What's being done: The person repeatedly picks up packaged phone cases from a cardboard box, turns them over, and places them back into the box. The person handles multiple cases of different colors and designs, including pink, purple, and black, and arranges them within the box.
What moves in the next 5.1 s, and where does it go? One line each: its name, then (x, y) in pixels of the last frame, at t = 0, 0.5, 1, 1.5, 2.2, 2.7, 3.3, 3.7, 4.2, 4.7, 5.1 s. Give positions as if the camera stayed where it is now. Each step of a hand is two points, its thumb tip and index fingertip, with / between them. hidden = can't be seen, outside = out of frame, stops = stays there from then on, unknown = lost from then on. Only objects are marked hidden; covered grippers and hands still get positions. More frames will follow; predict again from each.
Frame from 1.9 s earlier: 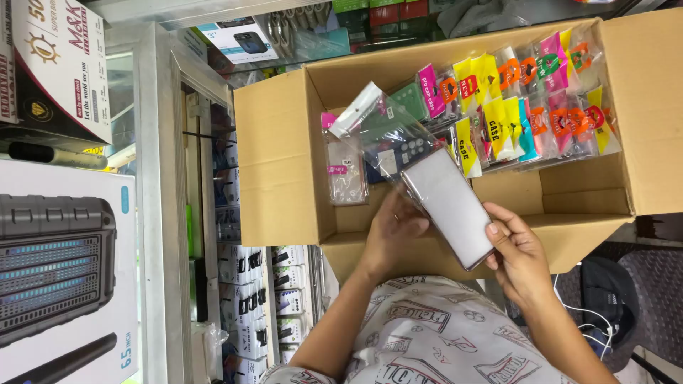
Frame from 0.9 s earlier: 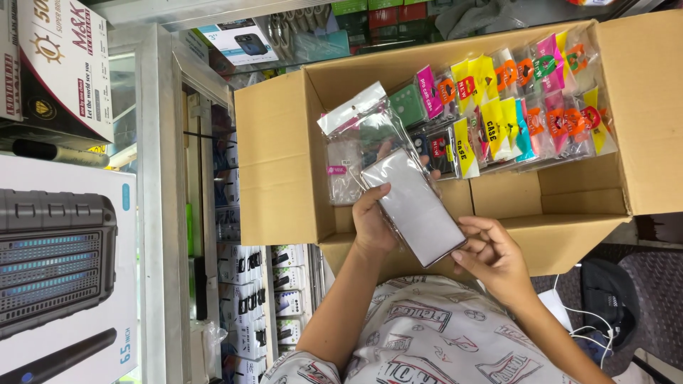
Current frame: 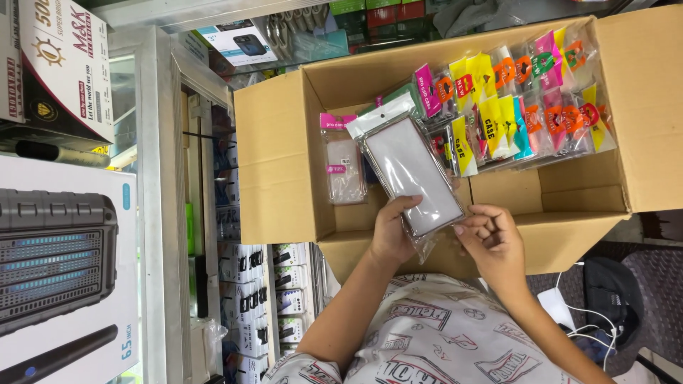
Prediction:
purple phone case with white lining: (412, 177) (412, 176) (398, 170) (402, 171) (408, 169) (411, 172) (415, 177) (414, 176) (413, 174) (427, 172) (427, 171)
clear plastic sleeve with white header: (408, 171) (408, 171) (398, 168) (401, 169) (407, 167) (410, 168) (413, 175) (412, 175) (412, 173) (425, 165) (425, 166)
left hand: (417, 198)/(442, 172) (415, 191)/(442, 173) (398, 183)/(422, 163) (401, 182)/(427, 168) (407, 178)/(429, 171) (408, 178)/(429, 176) (409, 179)/(425, 177) (409, 179)/(425, 177) (416, 197)/(429, 174) (430, 216)/(416, 163) (422, 216)/(404, 156)
right hand: (461, 230)/(472, 210) (463, 223)/(459, 228) (486, 232)/(486, 215) (464, 235)/(465, 229) (448, 241)/(444, 223) (434, 247)/(435, 224) (433, 246)/(431, 236) (429, 254)/(424, 241) (457, 238)/(456, 227) (461, 209)/(458, 200) (462, 204)/(463, 189)

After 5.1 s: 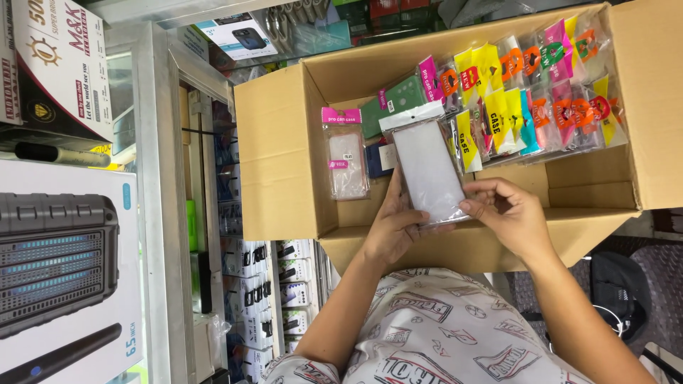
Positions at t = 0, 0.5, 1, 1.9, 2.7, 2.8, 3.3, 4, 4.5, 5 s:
purple phone case with white lining: (430, 172) (438, 167) (449, 161) (461, 178) (453, 224) (452, 220) (526, 168) (474, 118) (378, 91) (368, 100)
clear plastic sleeve with white header: (428, 166) (436, 162) (447, 155) (461, 174) (461, 219) (460, 214) (539, 168) (486, 117) (386, 87) (378, 96)
clear plastic sleeve with pink 'pro cam case' header: (346, 153) (346, 153) (346, 153) (346, 153) (346, 153) (346, 153) (348, 145) (350, 139) (316, 147) (343, 154)
left hand: (424, 217)/(406, 156) (431, 208)/(401, 165) (434, 209)/(430, 217) (443, 229)/(429, 185) (388, 247)/(414, 204) (387, 242)/(412, 200) (362, 116)/(364, 96) (350, 108)/(356, 98) (284, 151)/(277, 135) (276, 155)/(270, 138)
right hand: (466, 205)/(467, 190) (471, 195)/(476, 196) (479, 195)/(483, 197) (504, 194)/(512, 183) (483, 216)/(475, 191) (492, 209)/(482, 190) (567, 182)/(582, 166) (513, 128)/(521, 108) (398, 90)/(400, 79) (426, 88)/(404, 96)

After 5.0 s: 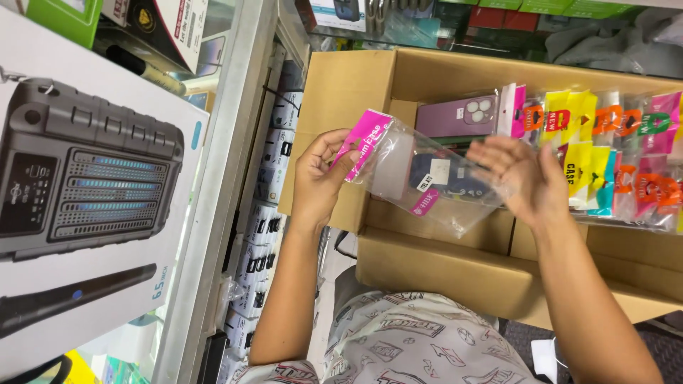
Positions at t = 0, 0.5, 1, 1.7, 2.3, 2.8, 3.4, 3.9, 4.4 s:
clear plastic sleeve with pink 'pro cam case' header: (422, 174) (492, 162) (471, 180) (460, 169) (469, 174) (471, 171) (472, 177) (472, 178) (480, 180)
left hand: (357, 154)/(355, 134) (446, 179)/(409, 135) (461, 219)/(478, 188) (448, 224)/(464, 186) (460, 243)/(474, 194) (466, 239)/(476, 192) (473, 230)/(476, 192) (471, 230)/(474, 192) (487, 239)/(487, 200)
right hand: (534, 138)/(501, 135) (540, 215)/(544, 198) (496, 260)/(509, 230) (488, 245)/(490, 233) (476, 244)/(477, 238) (486, 243)/(489, 230) (485, 250)/(488, 245) (486, 250)/(492, 242) (495, 252)/(494, 248)

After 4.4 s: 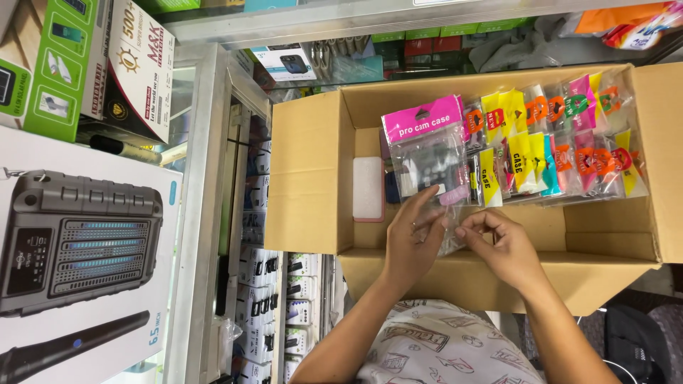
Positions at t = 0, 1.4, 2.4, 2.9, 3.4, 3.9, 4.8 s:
clear plastic sleeve with pink 'pro cam case' header: (430, 173) (418, 231) (468, 216) (406, 208) (394, 201) (393, 198) (375, 191)
left hand: (444, 221)/(435, 188) (463, 227)/(452, 218) (408, 187)/(378, 167) (352, 203)/(425, 198) (383, 201)/(402, 179) (390, 208)/(401, 173) (383, 214)/(388, 173)
right hand: (462, 234)/(461, 231) (483, 262)/(485, 247) (487, 218)/(492, 204) (429, 254)/(436, 238) (432, 289)/(423, 273) (448, 278)/(430, 255) (440, 264)/(427, 232)

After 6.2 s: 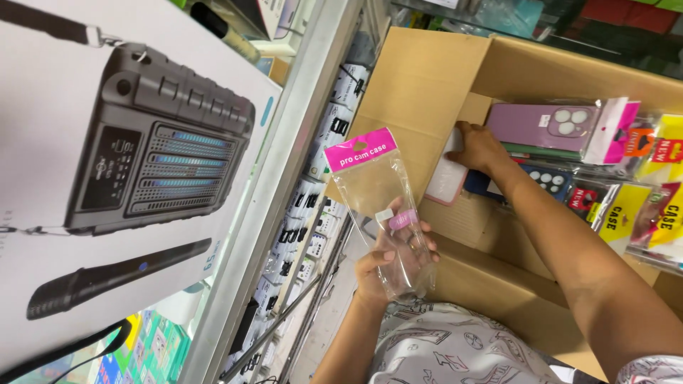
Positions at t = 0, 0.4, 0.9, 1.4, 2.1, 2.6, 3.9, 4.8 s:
clear plastic sleeve with pink 'pro cam case' header: (382, 211) (376, 212) (377, 215) (384, 213) (504, 193) (585, 204) (568, 208) (617, 252)
pink phone case: (448, 171) (441, 182) (438, 192) (440, 209) (626, 274) (629, 308) (617, 323) (598, 366)
white foam insert: (448, 167) (441, 178) (437, 190) (437, 208) (586, 296) (583, 333) (623, 321) (594, 363)
left hand: (387, 256)/(401, 198) (382, 256)/(394, 198) (383, 257)/(395, 200) (389, 255)/(404, 199) (503, 209)/(529, 183) (569, 223)/(611, 212) (559, 256)/(608, 230) (555, 309)/(621, 264)
right hand: (447, 157)/(456, 122) (442, 164)/(448, 131) (434, 180)/(442, 149) (445, 201)/(447, 176) (593, 331)/(616, 344) (596, 382)/outside (596, 381)/(622, 376) (603, 314)/(607, 288)

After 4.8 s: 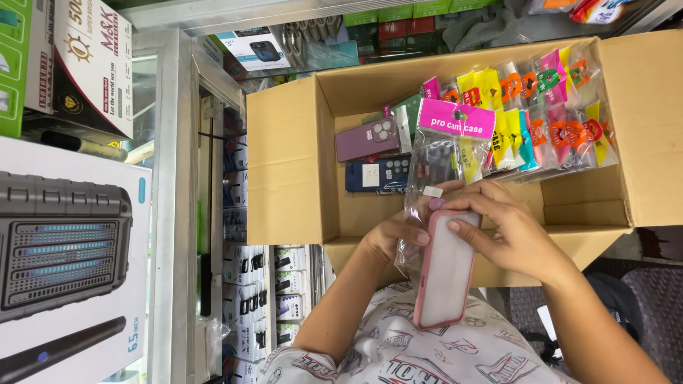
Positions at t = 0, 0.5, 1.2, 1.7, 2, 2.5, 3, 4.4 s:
clear plastic sleeve with pink 'pro cam case' header: (442, 176) (378, 160) (444, 146) (361, 157) (351, 156) stops
pink phone case: (447, 269) (511, 212) (556, 154) (504, 204) (494, 214) (450, 241) (449, 239) (431, 247)
white foam insert: (448, 269) (512, 212) (558, 154) (514, 189) (489, 209) (450, 241) (449, 239) (431, 247)
left hand: (418, 242)/(459, 183) (388, 192)/(397, 146) (415, 195)/(390, 142) (383, 179)/(366, 146) (348, 182)/(368, 135) (348, 174)/(368, 131) (357, 174)/(366, 136) (358, 177)/(358, 136)
right hand: (453, 228)/(445, 206) (567, 180)/(551, 169) (574, 202)/(567, 192) (556, 232)/(570, 241) (545, 241)/(559, 248) (503, 251)/(493, 235) (499, 252)/(488, 244) (473, 266)/(459, 252)

